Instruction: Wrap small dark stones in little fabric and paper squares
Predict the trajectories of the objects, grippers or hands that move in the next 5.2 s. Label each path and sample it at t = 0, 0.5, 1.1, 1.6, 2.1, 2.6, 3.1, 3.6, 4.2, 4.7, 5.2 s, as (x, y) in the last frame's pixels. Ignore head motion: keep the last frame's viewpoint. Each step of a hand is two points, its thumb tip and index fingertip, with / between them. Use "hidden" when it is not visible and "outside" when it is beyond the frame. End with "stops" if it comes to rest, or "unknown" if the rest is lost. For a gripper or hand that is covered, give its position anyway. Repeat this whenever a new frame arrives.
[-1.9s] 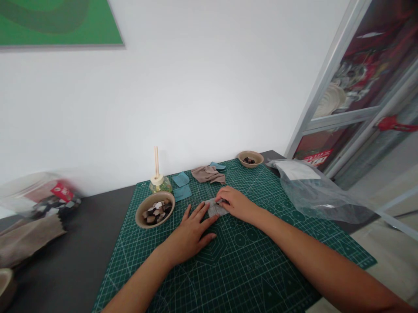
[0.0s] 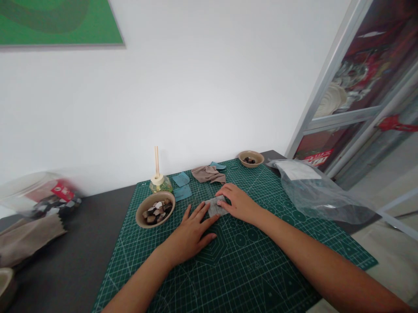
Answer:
small dark stone: (221, 198) (217, 205) (219, 204) (220, 203) (219, 204) stops
right hand: (221, 202)/(217, 199) (219, 206)/(215, 208) stops

